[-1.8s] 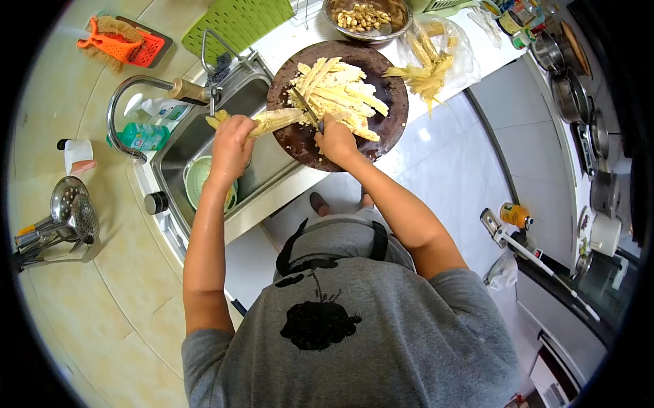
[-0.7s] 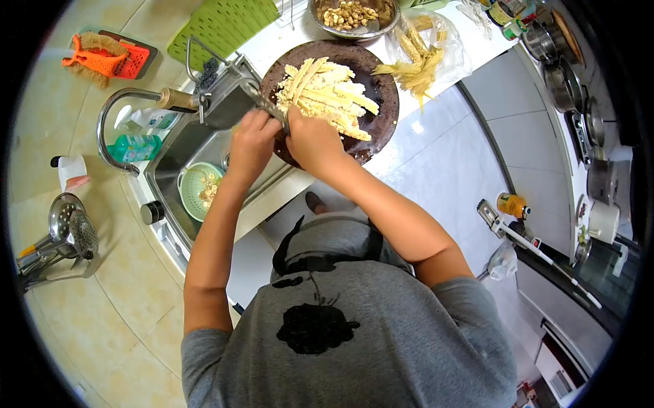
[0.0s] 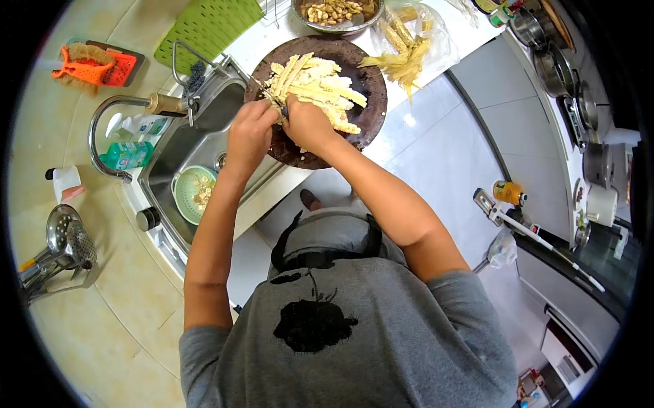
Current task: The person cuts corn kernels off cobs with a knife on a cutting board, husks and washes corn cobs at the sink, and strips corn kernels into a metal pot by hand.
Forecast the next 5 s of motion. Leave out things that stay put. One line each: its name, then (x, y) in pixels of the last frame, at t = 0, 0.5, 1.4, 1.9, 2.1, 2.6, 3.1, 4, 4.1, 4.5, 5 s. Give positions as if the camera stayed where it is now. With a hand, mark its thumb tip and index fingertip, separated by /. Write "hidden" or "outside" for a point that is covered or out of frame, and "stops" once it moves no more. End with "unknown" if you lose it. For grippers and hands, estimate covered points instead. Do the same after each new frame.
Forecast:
dark-bladed kitchen knife: (272, 100) (270, 95) (268, 106) (260, 117) (265, 120) (269, 114) (262, 128) (270, 105) (270, 120) (260, 127) (267, 116)
pale yellow corn cob with husk: (270, 110) (262, 120) (260, 117) (247, 123) (247, 123) (249, 126) (242, 126) (251, 131) (252, 132) (261, 128) (253, 129)
left hand: (263, 121)/(269, 114) (250, 132)/(247, 114) (254, 128)/(251, 109) (231, 131)/(230, 118) (233, 133)/(233, 119) (236, 135)/(237, 120) (231, 136)/(228, 127) (234, 148)/(234, 134) (234, 149)/(234, 134) (250, 144)/(250, 127) (239, 144)/(239, 130)
right hand: (287, 122)/(294, 110) (285, 122)/(292, 115) (287, 131)/(294, 120) (282, 145)/(289, 133) (288, 146)/(294, 136) (283, 131)/(287, 123) (284, 155)/(290, 143) (288, 130)/(294, 120) (289, 142)/(294, 129) (293, 157)/(298, 140) (284, 134)/(287, 123)

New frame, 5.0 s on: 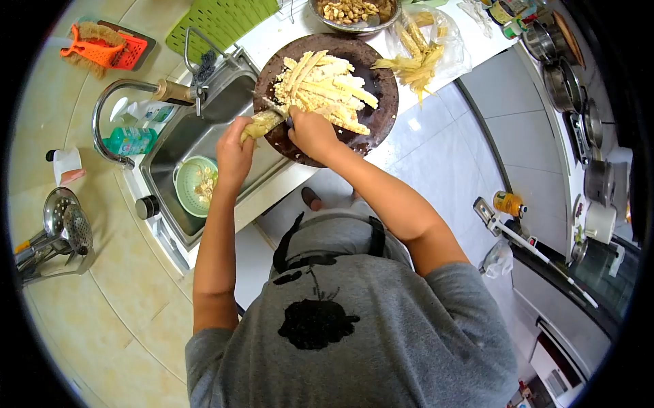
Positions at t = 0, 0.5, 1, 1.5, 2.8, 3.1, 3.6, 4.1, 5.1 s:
dark-bladed kitchen knife: (278, 110) (288, 109) (274, 113) (255, 113) (223, 132) (234, 119) (258, 111) (264, 107) (279, 99)
pale yellow corn cob with husk: (264, 122) (265, 119) (250, 121) (241, 120) (241, 123) (248, 116) (249, 111) (257, 100) (254, 97)
left hand: (249, 136)/(250, 122) (248, 135)/(249, 121) (235, 137)/(232, 120) (231, 133)/(227, 130) (226, 133)/(226, 138) (235, 122)/(233, 131) (240, 110)/(237, 124) (247, 92)/(257, 105) (241, 98)/(230, 88)
right hand: (295, 130)/(298, 119) (302, 128)/(307, 118) (297, 139)/(298, 127) (283, 136)/(284, 127) (256, 158)/(257, 145) (266, 146)/(269, 133) (287, 142)/(289, 126) (286, 142)/(293, 126) (297, 127)/(303, 115)

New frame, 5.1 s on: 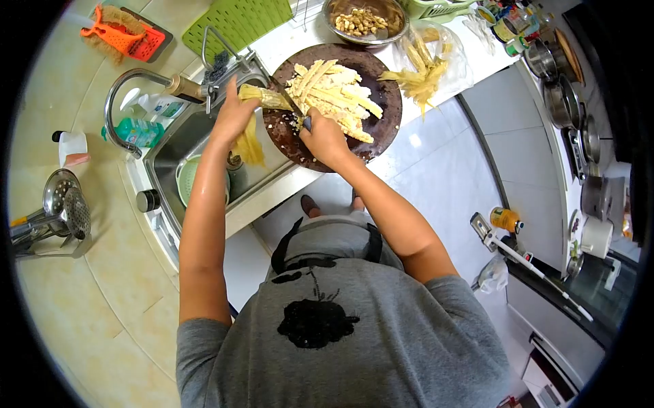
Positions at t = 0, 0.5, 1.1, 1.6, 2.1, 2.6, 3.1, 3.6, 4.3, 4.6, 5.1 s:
dark-bladed kitchen knife: (290, 102) (276, 102) (263, 80) (276, 89) (284, 87) (328, 80) (333, 71) (340, 62) (347, 64) stops
pale yellow corn cob with husk: (267, 98) (276, 96) (272, 93) (281, 98) (288, 103) (263, 107) (250, 89) (259, 89) (397, 55) (438, 38) (445, 39)
left hand: (254, 97)/(244, 88) (262, 97)/(252, 94) (269, 100)/(258, 97) (279, 106)/(268, 101) (285, 111)/(277, 107) (235, 121)/(236, 118) (214, 115)/(217, 115) (225, 112)/(228, 114) (372, 59)/(372, 64) (425, 44)/(422, 43) (443, 41)/(437, 35)
right hand: (305, 130)/(311, 119) (295, 136)/(303, 122) (288, 115)/(295, 104) (304, 119)/(306, 112) (311, 111)/(312, 107) (343, 102)/(359, 93) (358, 86)/(353, 72) (353, 86)/(355, 73) (437, 63)/(433, 55) (458, 40)/(465, 26) (451, 60)/(460, 46)

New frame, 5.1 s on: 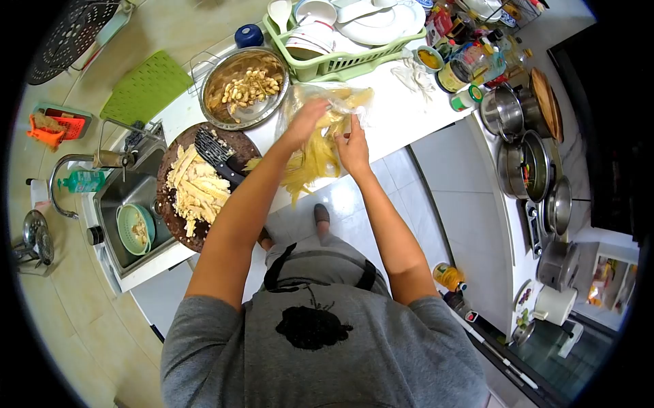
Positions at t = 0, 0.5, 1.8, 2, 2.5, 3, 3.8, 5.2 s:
red-speckled corn cob with husk: hidden hidden (325, 114) (322, 110) (304, 108) (303, 117) (300, 120) (321, 112)
clear plastic bag of corn: (325, 120) (333, 110) (335, 110) (334, 105) (321, 104) stops
left hand: (326, 113)/(326, 101) (309, 102)/(312, 91) (308, 96)/(306, 95) (310, 97)/(310, 99) (291, 102)/(296, 108) (287, 113)/(294, 115) (287, 106)/(291, 111) (307, 126)/(301, 100)
right hand: (337, 136)/(356, 114) (314, 153)/(312, 141) (325, 135)/(324, 129) (328, 120)/(336, 116) (312, 123)/(319, 106) (300, 129)/(314, 109) (295, 135)/(311, 105) (333, 114)/(339, 91)

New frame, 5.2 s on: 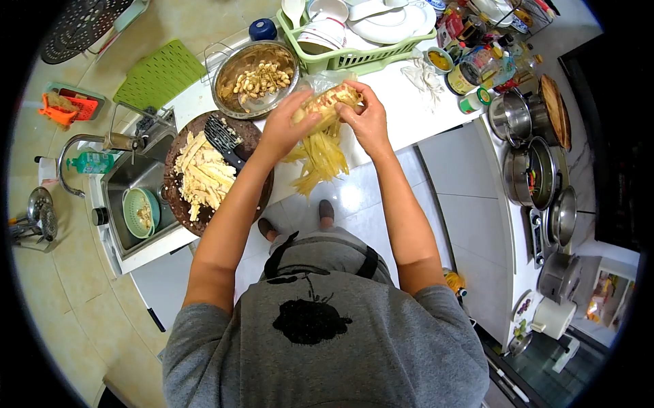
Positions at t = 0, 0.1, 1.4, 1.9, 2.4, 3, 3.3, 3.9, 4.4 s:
red-speckled corn cob with husk: (327, 103) (325, 103) (282, 93) (296, 98) (297, 101) (319, 121) (319, 113) (323, 114) (320, 118)
left hand: (313, 116)/(308, 91) (319, 122)/(312, 93) (292, 111)/(279, 88) (298, 119)/(290, 93) (302, 125)/(295, 94) (311, 149)/(305, 86) (313, 138)/(304, 104) (308, 108)/(309, 105) (282, 102)/(276, 104)
right hand: (338, 105)/(345, 84) (336, 104)/(341, 81) (309, 136)/(310, 134) (315, 91)/(316, 92) (325, 98)/(323, 92) (320, 101)/(318, 99) (343, 93)/(337, 90) (313, 126)/(328, 99) (320, 131)/(331, 99)

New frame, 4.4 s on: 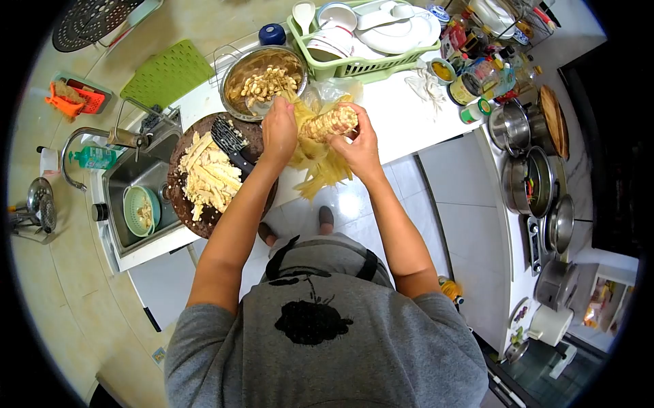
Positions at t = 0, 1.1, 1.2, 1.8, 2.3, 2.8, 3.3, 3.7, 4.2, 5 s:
red-speckled corn cob with husk: (329, 123) (304, 94) (293, 92) (259, 102) (135, 186) (98, 254) (91, 239) (97, 217) (110, 196) (108, 194)
left hand: (291, 106)/(286, 108) (317, 102)/(313, 84) (303, 94)/(300, 83) (251, 87)/(255, 82) (124, 180)/(130, 166) (85, 254)/(89, 244) (79, 243)/(83, 230) (84, 219)/(90, 211) (112, 195)/(116, 194) (113, 206)/(111, 192)
right hand: (329, 136)/(341, 105) (304, 113)/(321, 71) (297, 115)/(320, 76) (305, 139)/(315, 141) (167, 204)/(129, 162) (117, 266)/(113, 243) (107, 252)/(92, 221) (110, 226)/(114, 218) (118, 217)/(123, 209) (128, 178)/(133, 161)

